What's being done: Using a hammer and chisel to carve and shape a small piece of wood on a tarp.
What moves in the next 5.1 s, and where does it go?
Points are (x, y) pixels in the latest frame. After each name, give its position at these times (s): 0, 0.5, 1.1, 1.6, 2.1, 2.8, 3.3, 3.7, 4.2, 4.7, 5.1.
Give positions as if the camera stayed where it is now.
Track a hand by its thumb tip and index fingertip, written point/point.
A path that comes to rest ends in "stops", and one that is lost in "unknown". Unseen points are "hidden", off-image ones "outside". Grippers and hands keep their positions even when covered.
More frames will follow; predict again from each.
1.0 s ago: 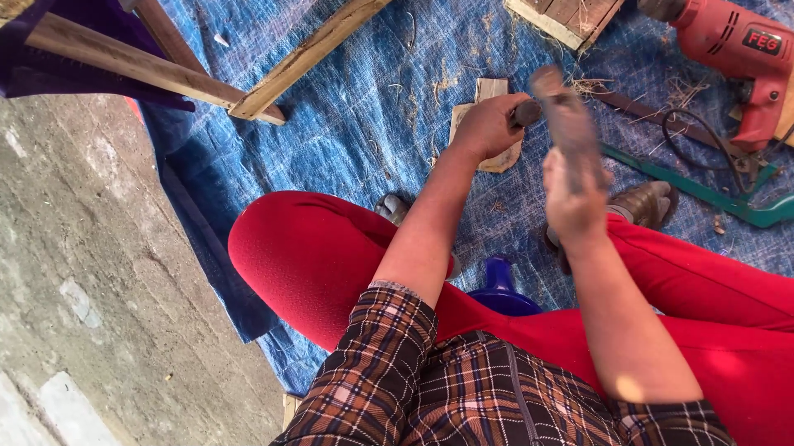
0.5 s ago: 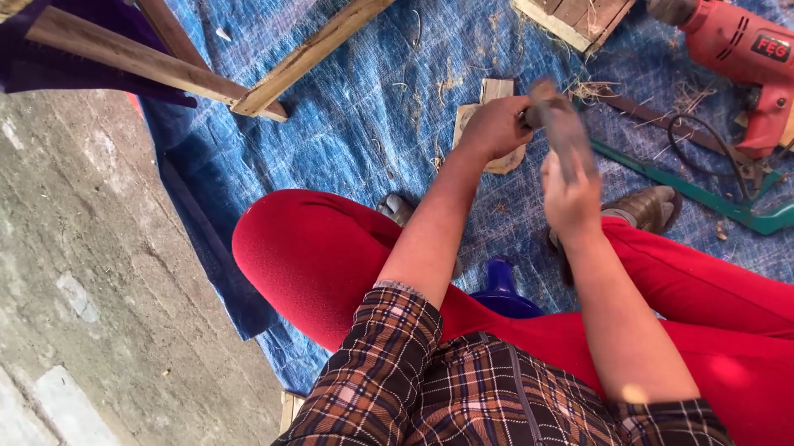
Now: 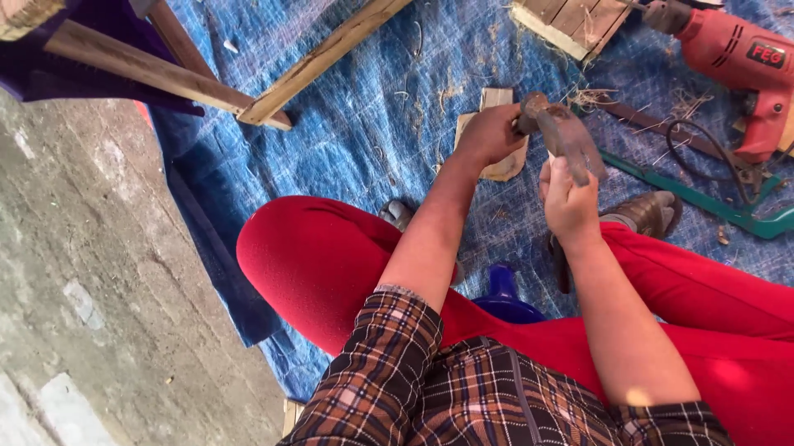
claw hammer: (564, 151) (556, 159) (615, 151) (607, 149) (614, 144) (616, 143) (618, 143) (619, 143) (621, 142) (616, 148) (566, 150)
dark-handled chisel: (521, 125) (517, 133) (514, 145) (535, 138) (478, 111) (502, 117) (495, 114) (497, 118) (497, 118) (505, 125) (504, 129)
left hand: (522, 138)/(534, 114) (521, 146)/(525, 125) (509, 156)/(523, 154) (523, 153)/(531, 141) (479, 126)/(492, 108) (504, 140)/(507, 100) (500, 137)/(504, 103) (498, 140)/(504, 103) (501, 141)/(504, 103) (506, 145)/(511, 122) (504, 144)/(509, 119)
right hand: (558, 159)/(543, 197) (546, 162)/(541, 193) (642, 143)/(599, 162) (632, 141)/(590, 166) (639, 136)/(596, 158) (643, 135)/(598, 157) (644, 135)/(601, 156) (645, 135)/(600, 158) (647, 134)/(602, 158) (633, 149)/(592, 170) (551, 157)/(537, 189)

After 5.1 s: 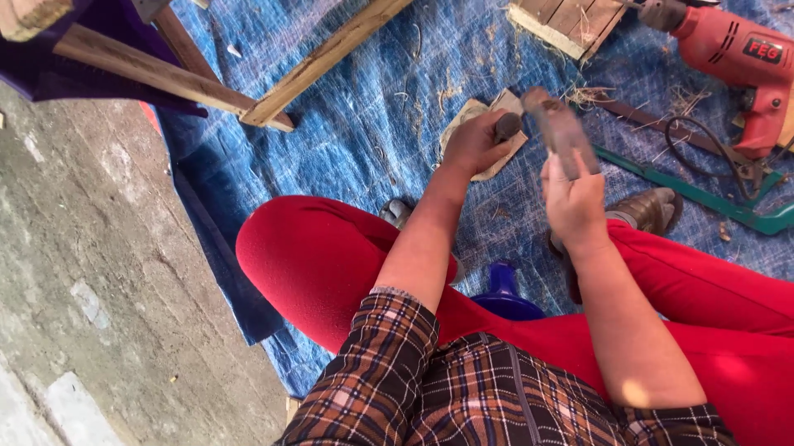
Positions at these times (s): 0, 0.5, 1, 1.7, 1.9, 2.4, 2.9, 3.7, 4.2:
claw hammer: (566, 149) (543, 153) (584, 144) (542, 171) (548, 169) (547, 169) (545, 169) (559, 149) (550, 161)
dark-handled chisel: (505, 129) (502, 125) (513, 143) (468, 117) (473, 119) (491, 125) (492, 125) (513, 131) (514, 132)
small flat shaped wood piece: (484, 135) (484, 135) (504, 125) stops
left hand: (505, 145)/(510, 119) (510, 148)/(502, 128) (508, 152)/(527, 139) (479, 130)/(488, 110) (475, 132)/(489, 114) (492, 138)/(505, 114) (493, 137)/(505, 115) (522, 144)/(523, 118) (521, 148)/(526, 127)
right hand: (551, 156)/(537, 189) (532, 164)/(525, 188) (596, 134)/(566, 165) (542, 157)/(530, 179) (552, 152)/(535, 175) (549, 153)/(535, 176) (547, 153)/(533, 175) (554, 163)/(542, 160) (534, 175)/(548, 171)

